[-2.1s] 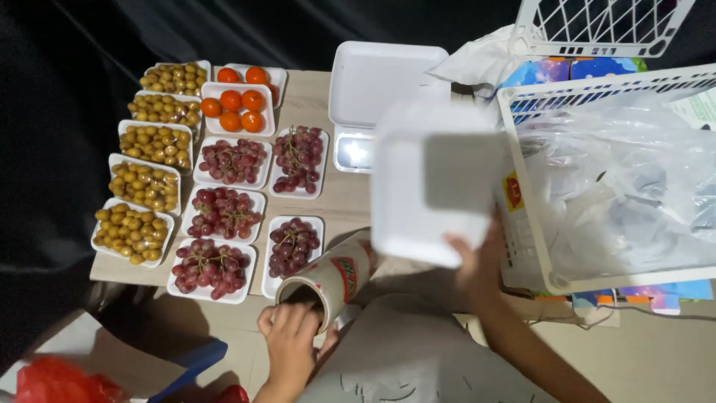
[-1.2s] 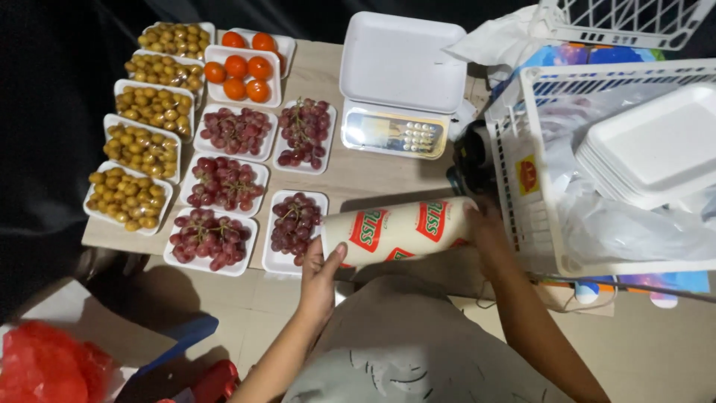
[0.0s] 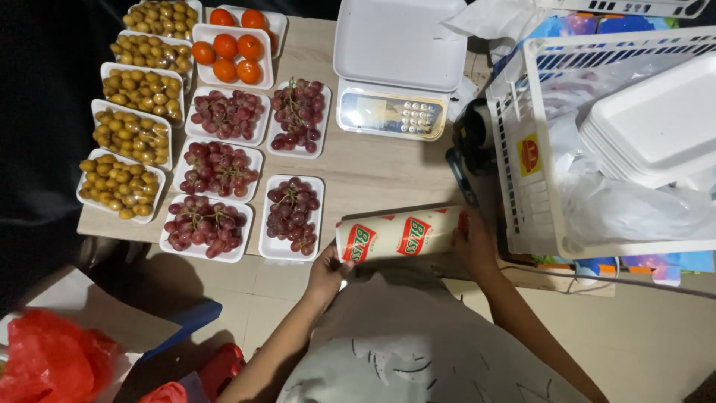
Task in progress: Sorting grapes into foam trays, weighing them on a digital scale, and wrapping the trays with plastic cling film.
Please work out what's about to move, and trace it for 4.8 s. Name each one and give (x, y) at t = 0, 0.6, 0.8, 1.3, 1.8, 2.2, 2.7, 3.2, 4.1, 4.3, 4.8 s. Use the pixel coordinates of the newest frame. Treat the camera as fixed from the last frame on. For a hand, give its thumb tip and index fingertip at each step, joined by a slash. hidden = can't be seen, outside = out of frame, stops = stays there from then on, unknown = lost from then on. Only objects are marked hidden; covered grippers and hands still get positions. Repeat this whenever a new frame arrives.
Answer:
left hand: (353, 259)/(348, 253) (373, 248)/(381, 221) (376, 244)/(381, 227) (378, 259)/(390, 219) (381, 245)/(383, 223) (381, 262)/(374, 225) (380, 262)/(369, 225) (379, 257)/(366, 231) (381, 259)/(364, 222) (380, 259)/(363, 222) (372, 226)/(369, 221)
right hand: (456, 228)/(464, 208) (422, 268)/(419, 225) (420, 272)/(411, 228) (420, 265)/(415, 223) (425, 252)/(419, 220) (395, 256)/(393, 223) (395, 257)/(395, 224) (395, 252)/(391, 231) (376, 223)/(379, 224) (374, 220)/(376, 216) (376, 221)/(380, 220)

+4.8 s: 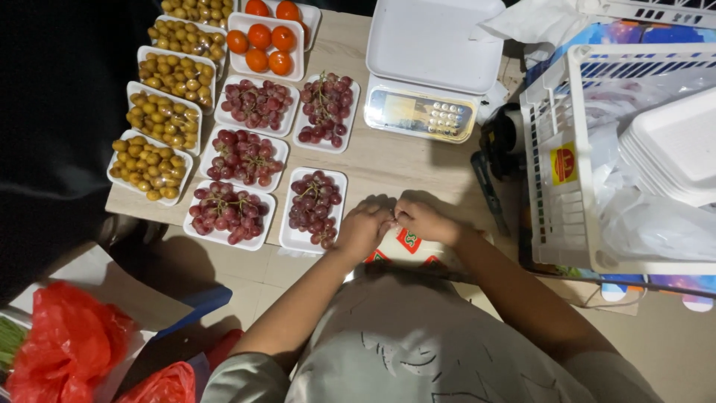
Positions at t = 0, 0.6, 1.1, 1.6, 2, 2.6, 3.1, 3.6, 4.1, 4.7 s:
cling film roll: (414, 246) (421, 223) (410, 207) (416, 232) (415, 236) (391, 251) (383, 257) (387, 252) (377, 244) (377, 242)
foam tray of red grapes: (313, 209) (313, 209) (313, 209) (313, 209) (313, 209) (313, 209) (315, 209) (364, 197) (401, 184) (400, 189)
left hand: (394, 225)/(390, 220) (396, 216)/(392, 215) (427, 249)/(385, 201) (400, 269)/(401, 214) (412, 251)/(406, 218) (418, 244)/(426, 237) (414, 253)/(424, 240) (409, 258)/(417, 256) (395, 246)/(400, 245) (403, 249)/(405, 250)
right hand: (397, 220)/(400, 219) (416, 238)/(422, 196) (439, 183)/(441, 161) (436, 211)/(430, 202) (434, 221)/(439, 220) (366, 175)/(364, 174) (349, 181)/(341, 177) (406, 198)/(406, 191) (450, 186)/(444, 186) (439, 165)/(434, 167)

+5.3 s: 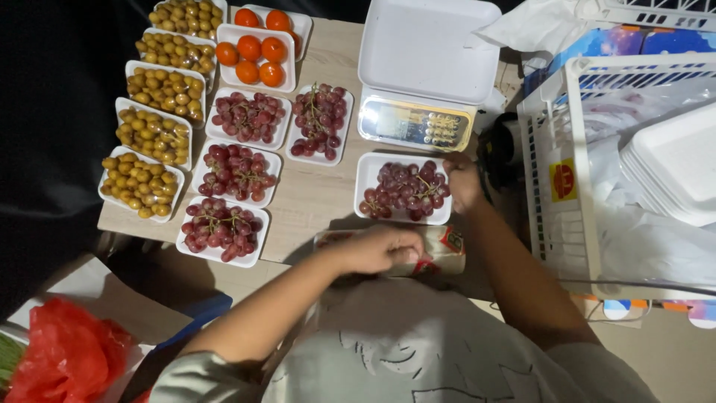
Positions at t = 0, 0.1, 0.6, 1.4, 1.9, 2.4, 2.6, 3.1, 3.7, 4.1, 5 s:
foam tray of red grapes: (403, 189) (403, 186) (404, 190) (401, 215) (403, 221) (399, 235) (400, 235) stops
left hand: (417, 259)/(418, 261) (428, 257)/(429, 261) (439, 246)/(442, 250) (448, 230)/(452, 238) (452, 231)/(457, 238) (425, 166)/(427, 175) (423, 168)/(425, 177) (418, 169)/(421, 175) (419, 169)/(423, 173) (415, 167)/(419, 174) (393, 209)/(384, 204)
right hand: (451, 160)/(445, 157) (451, 158)/(445, 153) (449, 162)/(443, 156) (447, 191)/(440, 191) (447, 194)/(443, 197) (439, 209)/(434, 204) (441, 207)/(434, 204) (425, 195)/(426, 196) (454, 179)/(456, 179) (431, 184)/(431, 191) (432, 180)/(428, 191)

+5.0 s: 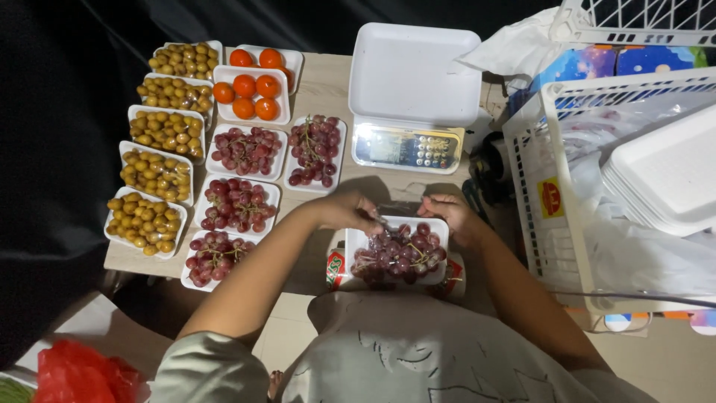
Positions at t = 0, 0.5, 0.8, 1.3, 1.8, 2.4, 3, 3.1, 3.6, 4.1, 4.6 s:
foam tray of red grapes: (396, 251) (396, 251) (396, 251) (396, 251) (396, 251) (395, 260) (391, 268) (391, 269) (394, 265) stops
left hand: (384, 233)/(376, 227) (354, 201)/(354, 203) (356, 199)/(357, 212) (366, 191)/(365, 196) (367, 191)/(362, 197) (380, 208)/(368, 213) (353, 258)/(353, 258) (353, 258)/(355, 254) (361, 243)/(374, 238) (348, 233)/(352, 243) (337, 224)/(347, 234)
right hand: (423, 200)/(420, 210) (423, 201)/(419, 211) (423, 202)/(419, 213) (425, 204)/(422, 215) (433, 198)/(428, 207) (419, 215)/(427, 230) (432, 241)/(424, 247) (435, 240)/(428, 248) (447, 237)/(438, 247) (437, 230)/(432, 246) (458, 233)/(465, 231)

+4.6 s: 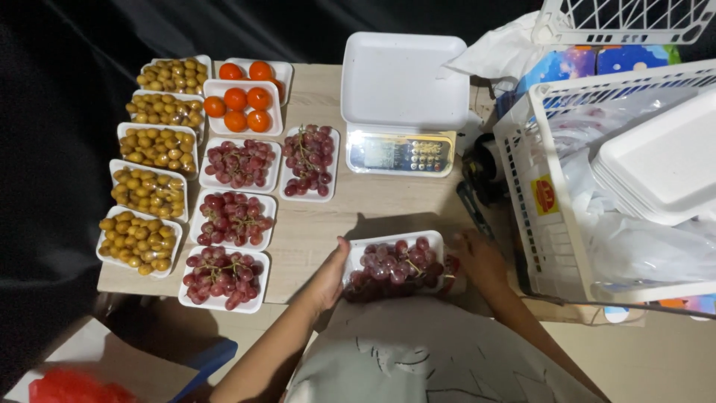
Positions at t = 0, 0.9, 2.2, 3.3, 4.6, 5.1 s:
cling film roll: (408, 280) (383, 219) (378, 223) stops
foam tray of red grapes: (393, 266) (387, 273) (395, 271) (397, 278) (363, 283) (362, 284)
blue utility knife: (473, 210) (473, 210) (473, 210) (473, 210) (426, 236) (414, 247)
left hand: (337, 233)/(346, 242) (336, 232)/(371, 251) (355, 233)/(380, 255) (358, 246)/(378, 245) (340, 244)/(361, 245) (341, 243)/(362, 249)
right hand: (456, 235)/(463, 233) (427, 196)/(427, 188) (433, 223)/(404, 235) (433, 233)/(411, 242) (442, 240)/(438, 226) (438, 217)/(433, 224)

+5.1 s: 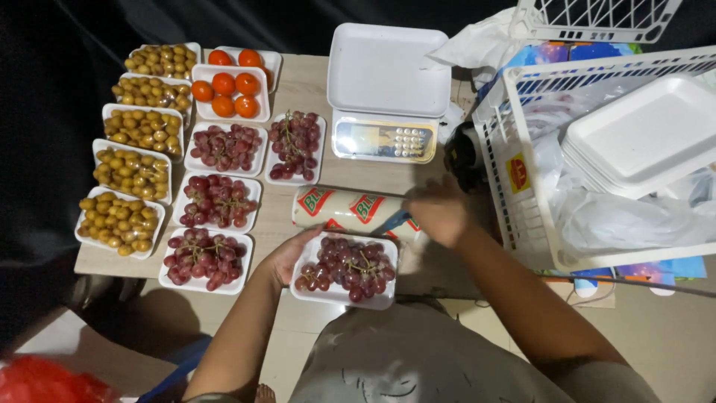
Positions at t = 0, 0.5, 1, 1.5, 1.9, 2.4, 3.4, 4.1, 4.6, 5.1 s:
foam tray of red grapes: (345, 269) (347, 260) (356, 246) (348, 248) (368, 256) (376, 275) (366, 276) (322, 210) (336, 210) (330, 220)
blue utility knife: (393, 222) (435, 226) hidden hidden hidden hidden hidden (389, 262) stops
left hand: (324, 226)/(345, 234) (322, 217)/(345, 228) (324, 214)/(349, 226) (319, 212)/(344, 230) (318, 215)/(340, 228) (326, 238)/(338, 240) (293, 265)/(332, 251) (239, 233)/(298, 186) (257, 222)/(311, 189) (247, 229)/(303, 195)
right hand: (419, 203)/(414, 210) (460, 235)/(459, 234) (397, 266)/(392, 255) (359, 253)/(356, 259) (379, 233)/(376, 259) (411, 212)/(411, 253) (394, 217)/(390, 212) (378, 134)/(381, 151) (407, 114)/(406, 129) (388, 137)/(393, 163)

